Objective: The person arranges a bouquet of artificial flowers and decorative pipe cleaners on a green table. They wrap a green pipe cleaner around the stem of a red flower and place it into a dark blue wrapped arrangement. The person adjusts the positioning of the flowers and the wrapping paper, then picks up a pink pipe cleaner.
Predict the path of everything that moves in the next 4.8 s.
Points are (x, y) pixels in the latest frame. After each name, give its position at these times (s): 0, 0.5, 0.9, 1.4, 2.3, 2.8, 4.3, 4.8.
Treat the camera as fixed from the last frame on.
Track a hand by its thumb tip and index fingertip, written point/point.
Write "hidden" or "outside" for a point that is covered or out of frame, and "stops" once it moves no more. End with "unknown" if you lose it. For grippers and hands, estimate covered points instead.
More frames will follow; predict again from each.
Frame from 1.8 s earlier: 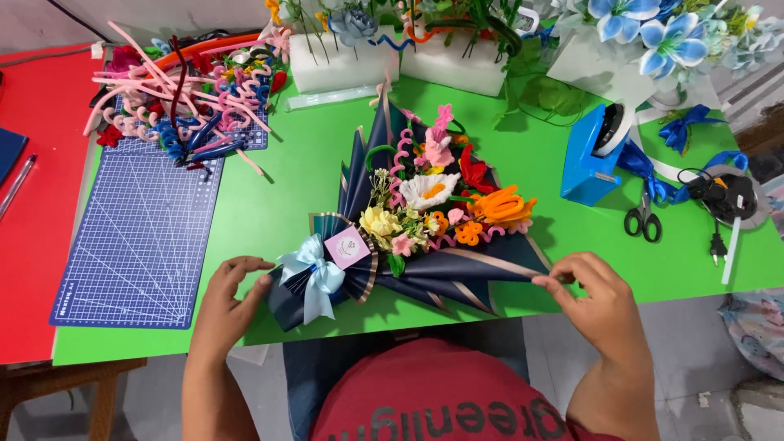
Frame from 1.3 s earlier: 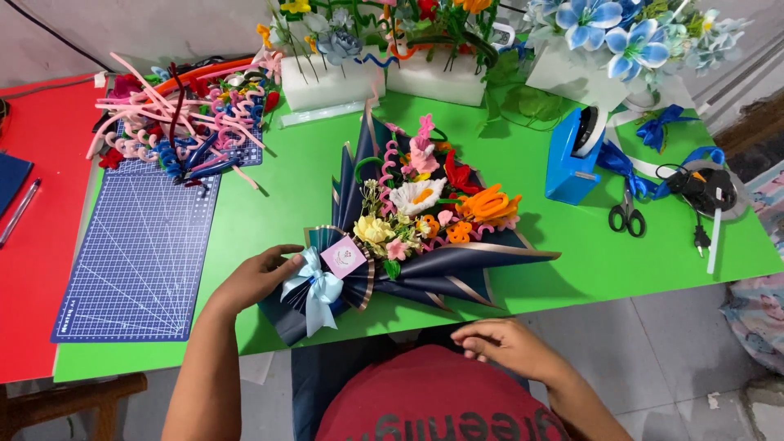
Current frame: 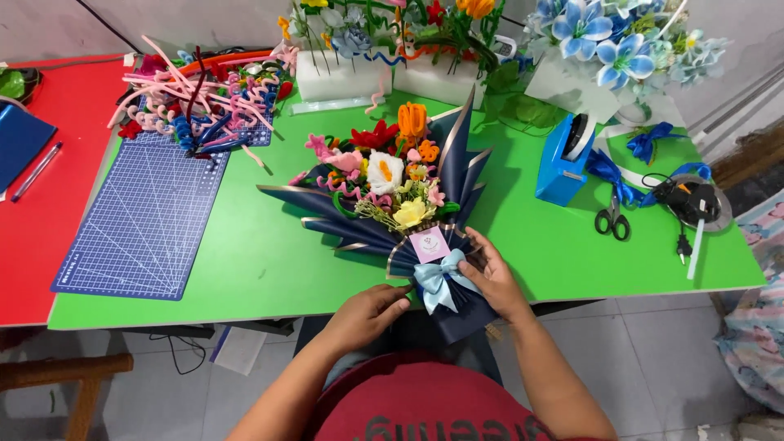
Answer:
left hand: (408, 301)/(410, 292) (424, 310)/(426, 286) (326, 259)/(334, 240) (289, 191)/(296, 180) (315, 182)/(320, 184) (325, 192)/(332, 188) (336, 168)/(337, 169) (320, 159)/(337, 144)
right hand: (462, 264)/(471, 229) (496, 249)/(471, 230) (497, 250)/(472, 238) (498, 248)/(476, 241) (503, 254)/(485, 249) (498, 255)/(482, 247) (503, 249)/(485, 248) (503, 249)/(484, 248)

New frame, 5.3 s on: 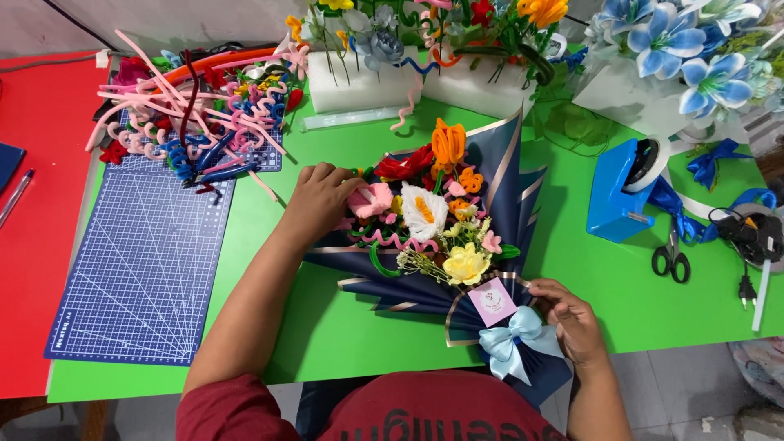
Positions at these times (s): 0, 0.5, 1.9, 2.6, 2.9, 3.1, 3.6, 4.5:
left hand: (348, 195)/(363, 184) (412, 266)/(414, 240) (380, 272)/(373, 244) (372, 264)/(364, 237) (351, 243)/(351, 226) (330, 224)/(331, 212) (348, 243)/(350, 232) (343, 240)/(355, 223)
right hand: (558, 304)/(533, 293) (562, 302)/(533, 289) (423, 272)/(423, 249) (419, 283)/(425, 248) (420, 280)/(428, 255) (434, 253)/(439, 243) (434, 252)/(439, 248) (462, 221)/(467, 217)

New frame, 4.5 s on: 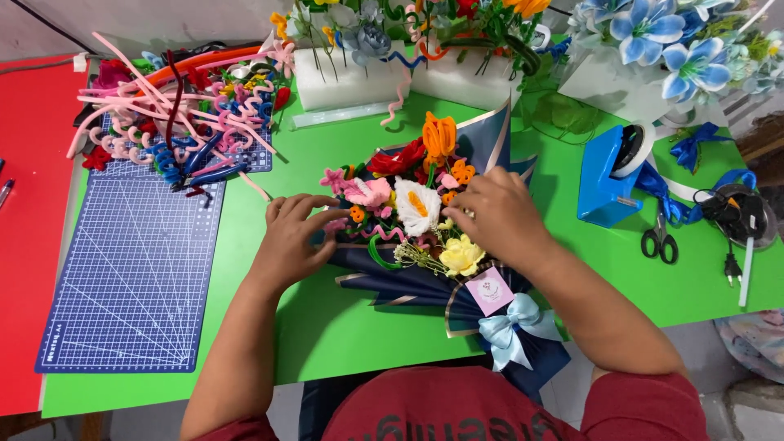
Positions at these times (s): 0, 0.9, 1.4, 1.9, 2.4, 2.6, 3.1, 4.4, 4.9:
long pink pipe cleaner: hidden hidden hidden hidden hidden hidden hidden (409, 233) (414, 214)
left hand: (334, 236)/(345, 218) (402, 274)/(394, 244) (399, 279)/(391, 244) (355, 237)/(342, 216) (242, 185)/(236, 180) (229, 167)/(226, 163) (227, 141)/(225, 138) (397, 247)/(400, 240) (382, 217)/(393, 218)
right hand: (451, 211)/(456, 207) (477, 218)/(480, 200) (497, 248)/(505, 235) (489, 283)/(500, 264) (541, 170)/(538, 182) (526, 178)/(528, 189) (536, 171)/(533, 186) (419, 245)/(416, 218) (441, 223)/(436, 202)

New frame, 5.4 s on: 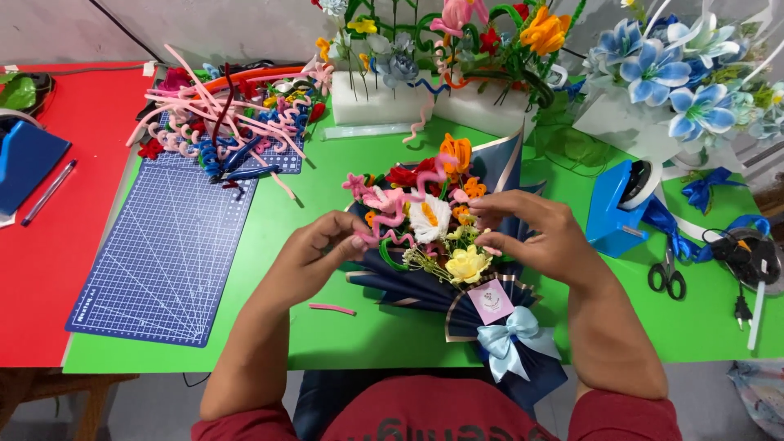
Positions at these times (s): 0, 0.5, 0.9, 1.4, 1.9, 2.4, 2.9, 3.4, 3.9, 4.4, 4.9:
long pink pipe cleaner: (410, 196) (436, 280) (444, 283) (430, 277) (418, 313) (418, 354) (454, 336) (452, 355) (468, 337) (378, 286) (531, 338)
short pink pipe cleaner piece: (332, 307) (332, 307) (332, 307) (332, 307) (332, 307) (332, 307) (319, 316) (273, 243) hidden hidden hidden
left hand: (362, 242)/(370, 234) (384, 299)/(399, 304) (410, 328)/(408, 319) (418, 331)/(415, 320) (342, 340)/(348, 339) (320, 365)/(326, 366) (317, 317)/(324, 305) (272, 241)/(278, 238) (402, 353)/(419, 340) (288, 306)/(297, 298) (418, 343)/(416, 338)
right hand: (472, 237)/(470, 207) (474, 260)/(467, 257) (433, 332)/(435, 286) (426, 315)/(412, 291) (483, 287)/(480, 296) (508, 347)/(505, 342) (540, 359)/(520, 347) (552, 365)/(531, 351) (539, 345)/(521, 331) (592, 306)/(569, 288) (444, 366)/(426, 340)

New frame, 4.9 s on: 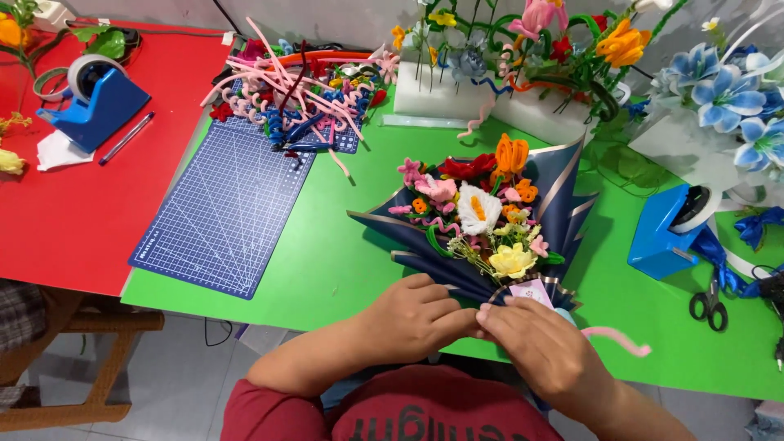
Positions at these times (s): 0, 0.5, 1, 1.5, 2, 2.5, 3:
long pink pipe cleaner: (590, 331) (593, 243) (580, 221) (589, 220) (552, 215) (537, 210) (569, 194)
blue-handled pliers: (300, 138) (304, 137) (309, 133) (333, 113) (473, 192) (507, 203) (513, 216)
dark maroon pipe cleaner: (290, 93) (290, 93) (290, 93) (343, 227) (345, 208) stops
left hand: (471, 321)/(468, 317) (277, 153)/(303, 133) (308, 143)/(303, 136) (337, 125)/(342, 119) (477, 217)/(480, 193) (495, 227)/(506, 209) (494, 233)/(508, 194)
right hand: (495, 346)/(482, 318) (602, 250)/(589, 232) (580, 234)/(575, 215) (581, 229)/(568, 208) (533, 236)/(526, 230) (502, 237)/(501, 237) (507, 235)/(499, 227)

